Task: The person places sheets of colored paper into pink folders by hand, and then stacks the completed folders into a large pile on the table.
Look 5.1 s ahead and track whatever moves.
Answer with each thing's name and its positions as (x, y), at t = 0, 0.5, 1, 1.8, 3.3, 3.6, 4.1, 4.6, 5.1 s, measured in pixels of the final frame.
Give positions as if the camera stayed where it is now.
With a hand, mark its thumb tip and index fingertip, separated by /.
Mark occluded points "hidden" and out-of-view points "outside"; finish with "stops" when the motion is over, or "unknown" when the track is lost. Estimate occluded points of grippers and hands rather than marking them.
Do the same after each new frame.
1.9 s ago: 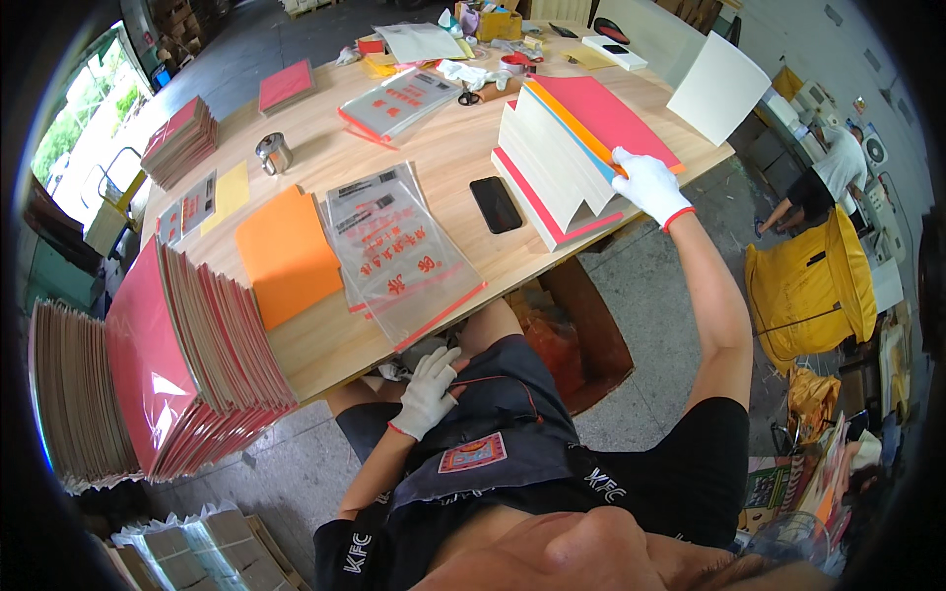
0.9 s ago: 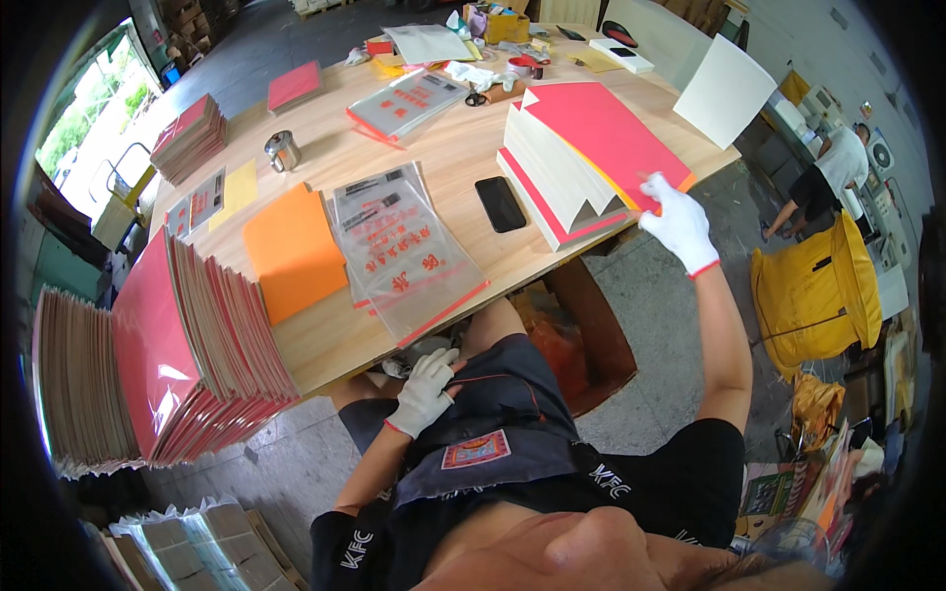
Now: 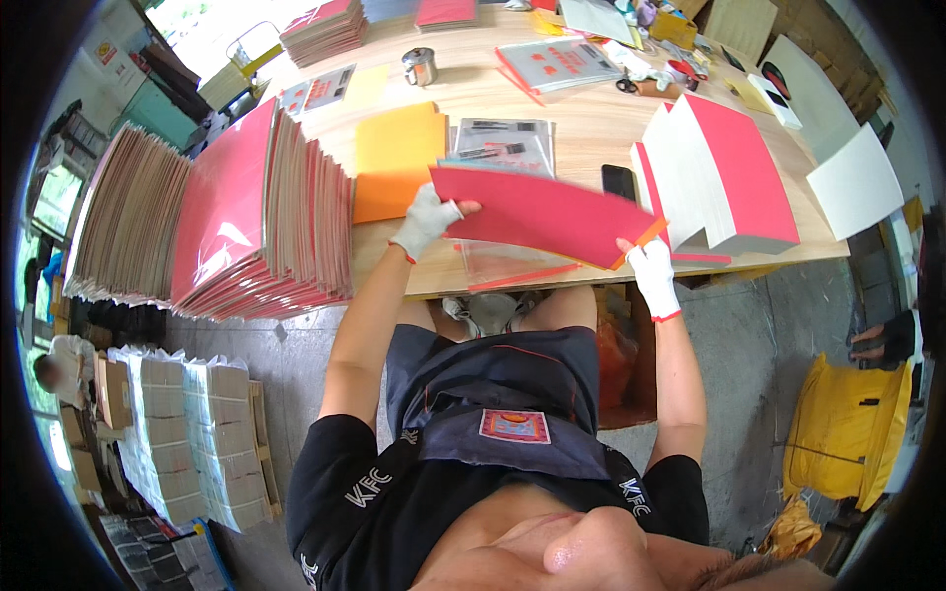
pink-topped set of colored paper: (544, 216) (558, 229) (586, 330) (574, 285) (525, 225) (517, 224) (521, 222) (524, 227) (512, 245)
clear printed plastic bag: (506, 155) (506, 155) (509, 188) (505, 179) (526, 230) (519, 230) (522, 229) (525, 235) (512, 245)
left hand: (477, 207)/(475, 194) (495, 218)/(481, 194) (500, 264)/(504, 240) (472, 230)/(482, 213) (526, 316)/(531, 307) (501, 318)/(510, 317) (474, 304)/(481, 306) (478, 317)/(479, 303) (468, 322)/(465, 314)
right hand: (620, 242)/(623, 239) (623, 271)/(620, 277) (667, 343)/(657, 326) (638, 332)/(632, 319) (564, 299)/(551, 288) (534, 313)/(527, 302) (490, 310)/(493, 302) (657, 371)/(659, 368) (574, 309)/(579, 300)

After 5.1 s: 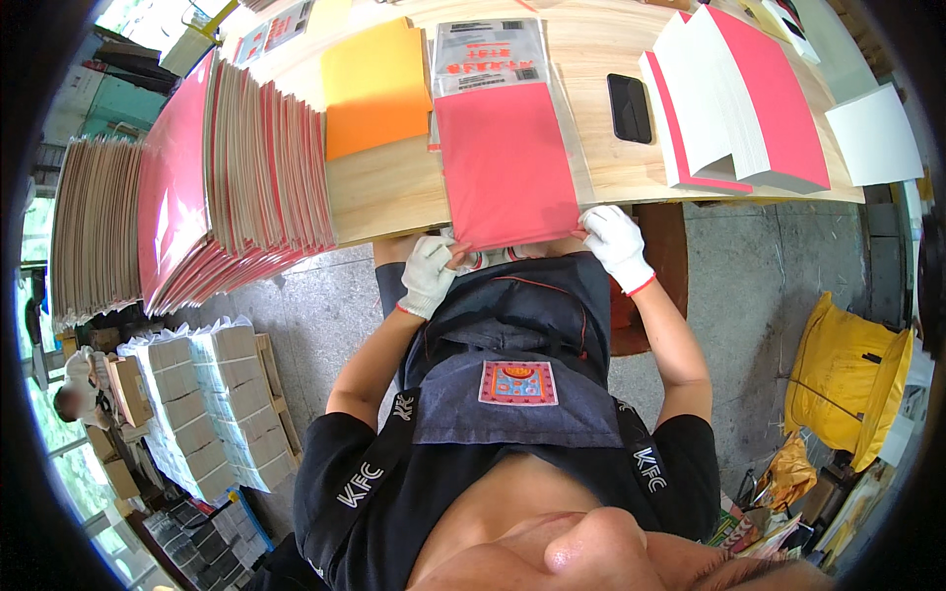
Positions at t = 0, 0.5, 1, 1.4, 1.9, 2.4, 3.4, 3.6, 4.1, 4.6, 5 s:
pink-topped set of colored paper: (507, 165) (495, 167) (147, 188) (174, 185) stops
clear printed plastic bag: (507, 165) (495, 167) (147, 188) (174, 185) stops
orange paper sheet: (375, 89) (375, 89) (375, 89) (375, 89) (365, 88) (382, 76) (695, 66) (715, 53) (791, 87) (796, 103) (746, 59)
pink-topped set of colored paper: (772, 98) (772, 98) (772, 98) (772, 98) (772, 98) (778, 89) (759, 80) (761, 76) (825, 155) (831, 159) (809, 118)
left hand: (464, 256)/(460, 246) (436, 227)/(439, 209) (110, 316)/(108, 284) (197, 338)/(165, 333) (408, 142)/(396, 115) (374, 102)/(371, 100) (709, 281)/(720, 272) (635, 265)/(649, 261) (566, 267)/(578, 259) (591, 265)/(601, 259) (584, 267)/(594, 261)
right hand: (581, 235)/(586, 225) (579, 234)/(569, 233) (241, 181)/(271, 202) (356, 218)/(358, 209) (491, 156)/(494, 130) (762, 134)/(781, 126) (725, 125)/(728, 110) (738, 125)/(742, 107) (757, 135)/(776, 119) (794, 177)/(781, 142) (779, 155)/(763, 133)

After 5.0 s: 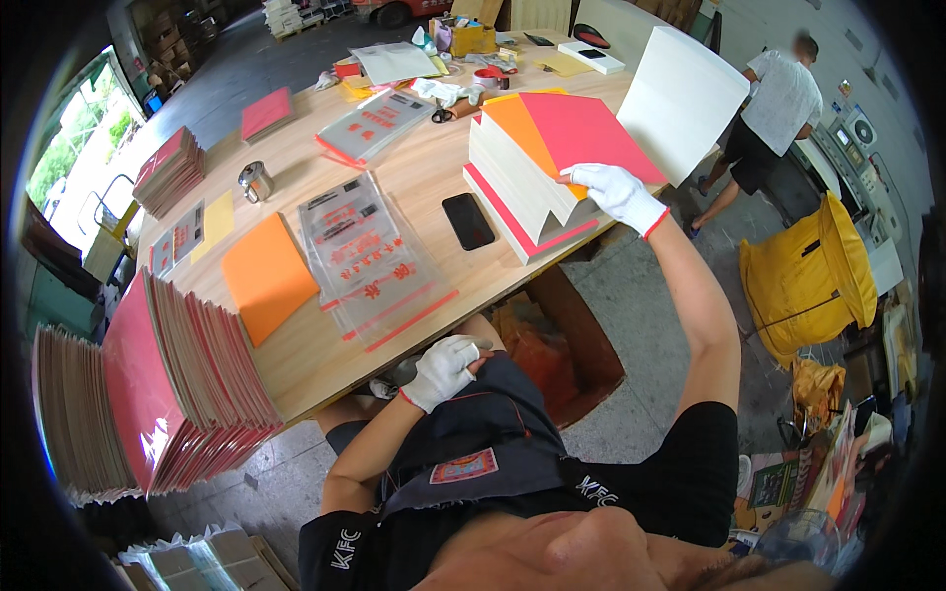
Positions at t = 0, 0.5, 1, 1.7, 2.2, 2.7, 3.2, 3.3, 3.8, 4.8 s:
orange paper sheet: (520, 130) (522, 125) (521, 126) (519, 124) (524, 118) (539, 163) (451, 241) (415, 293) hidden hidden
pink-topped set of colored paper: (591, 136) (589, 135) (587, 134) (580, 133) (588, 138) (591, 162) (500, 168) (439, 212) (392, 299) (479, 340)
left hand: (481, 363)/(486, 355) (481, 357)/(486, 349) (478, 364)/(481, 357) (472, 367)/(479, 359) (474, 368)/(479, 362) (471, 369)/(476, 360) (374, 302)/(351, 267) (344, 285)/(313, 253) (347, 320)/(338, 311) (368, 328)/(372, 314)
right hand: (587, 182)/(565, 176) (586, 183)/(575, 168) (580, 183)/(575, 172) (581, 183)/(578, 173) (583, 180)/(578, 161) (665, 199)/(683, 198) (579, 221)/(576, 211) (529, 245)/(533, 249) (458, 277)/(464, 256) (557, 343)/(546, 328)

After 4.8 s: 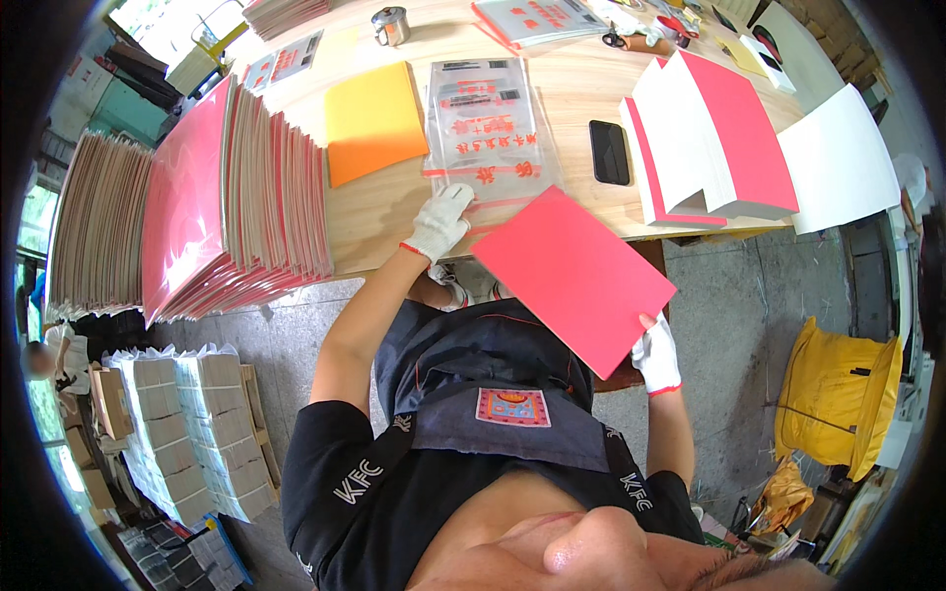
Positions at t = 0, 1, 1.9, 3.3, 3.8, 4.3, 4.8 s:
pink-topped set of colored paper: (576, 278) (572, 248) (511, 240) (505, 203) (497, 213) (488, 203) (160, 181)
clear printed plastic bag: (491, 145) (490, 151) (497, 185) (506, 211) (497, 213) (488, 203) (158, 183)
left hand: (463, 211)/(474, 200) (472, 215)/(485, 192) (514, 281)/(516, 271) (447, 289)/(448, 282) (451, 289)/(448, 278) (436, 259)/(437, 247) (117, 292)/(120, 270)
right hand: (641, 317)/(637, 297) (630, 304)/(629, 288) (546, 309)/(539, 294) (656, 324)/(663, 324) (555, 284)/(560, 274) (561, 282)/(554, 275) (261, 199)/(258, 211)

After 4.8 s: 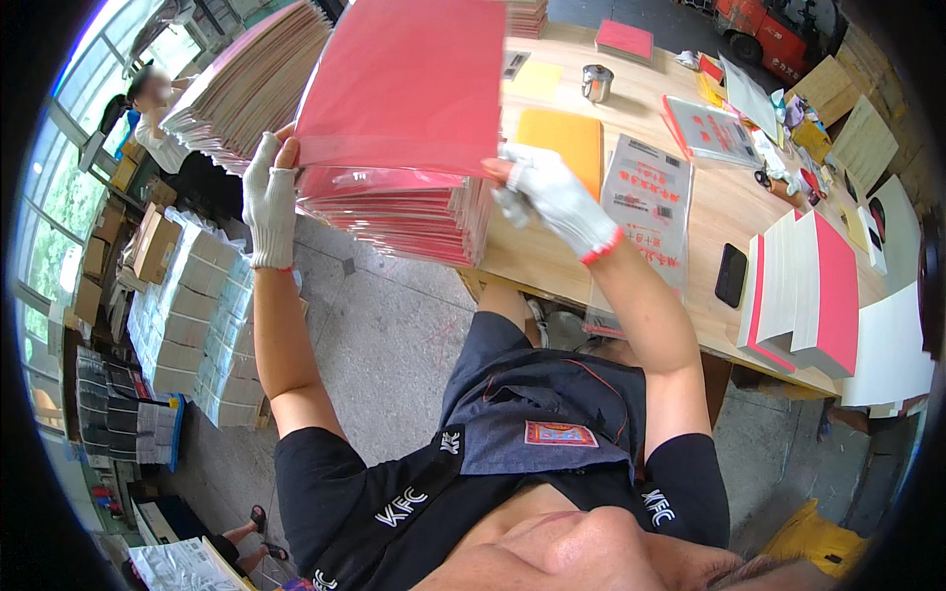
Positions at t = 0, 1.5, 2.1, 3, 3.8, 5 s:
pink-topped set of colored paper: (405, 89) (427, 110) stops
clear printed plastic bag: (405, 89) (427, 110) stops
orange paper sheet: (559, 140) (567, 155) (572, 162) (864, 177) (839, 305) (859, 276)
pink-topped set of colored paper: (835, 293) (835, 293) (835, 288) (855, 291) (842, 288) (840, 275)
left hand: (297, 146)/(305, 133) (573, 196)/(571, 189) (564, 199)/(558, 193) (832, 169)/(849, 153) (729, 399)/(744, 399) (621, 369)/(632, 363)
right hand: (504, 167)/(487, 174) (714, 344)/(720, 326) (828, 330)/(847, 323) (855, 341)/(855, 330) (800, 307)/(811, 308) (826, 333)/(829, 324)

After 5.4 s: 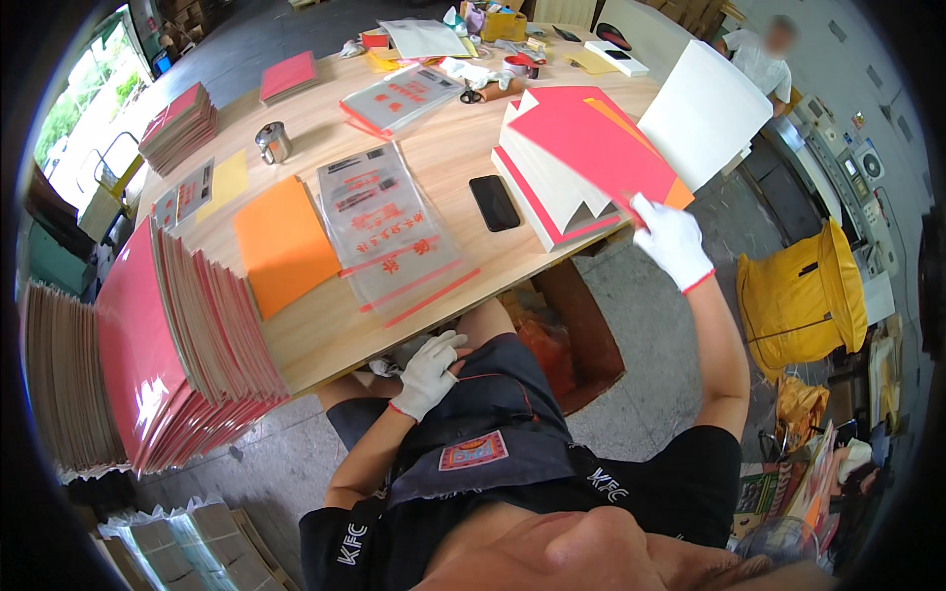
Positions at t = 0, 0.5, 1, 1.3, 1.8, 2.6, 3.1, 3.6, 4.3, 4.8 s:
orange paper sheet: (636, 148) (643, 155) (522, 246) hidden hidden hidden hidden hidden hidden hidden
pink-topped set of colored paper: (594, 151) (588, 152) (431, 266) (435, 261) (500, 354) (491, 305) (485, 310) (425, 267) stops
clear printed plastic bag: (393, 239) (393, 239) (393, 239) (393, 239) (395, 232) (385, 224) (395, 238) (429, 273) (427, 271) (428, 278)
left hand: (462, 363)/(467, 352) (428, 292)/(424, 265) (362, 276)/(353, 260) (375, 272)/(366, 260) (389, 310)/(390, 290) (380, 289)/(388, 274) (460, 298)/(455, 289) (456, 352)/(459, 345) (410, 354)/(418, 357) (398, 364)/(396, 356)
right hand: (643, 221)/(641, 186) (659, 201)/(654, 191) (508, 264)/(510, 253) (504, 268)/(505, 259) (577, 335)/(559, 320) (560, 329)/(552, 316) (553, 345)/(548, 331) (488, 323)/(472, 317) (423, 357)/(426, 351) (602, 342)/(607, 340)

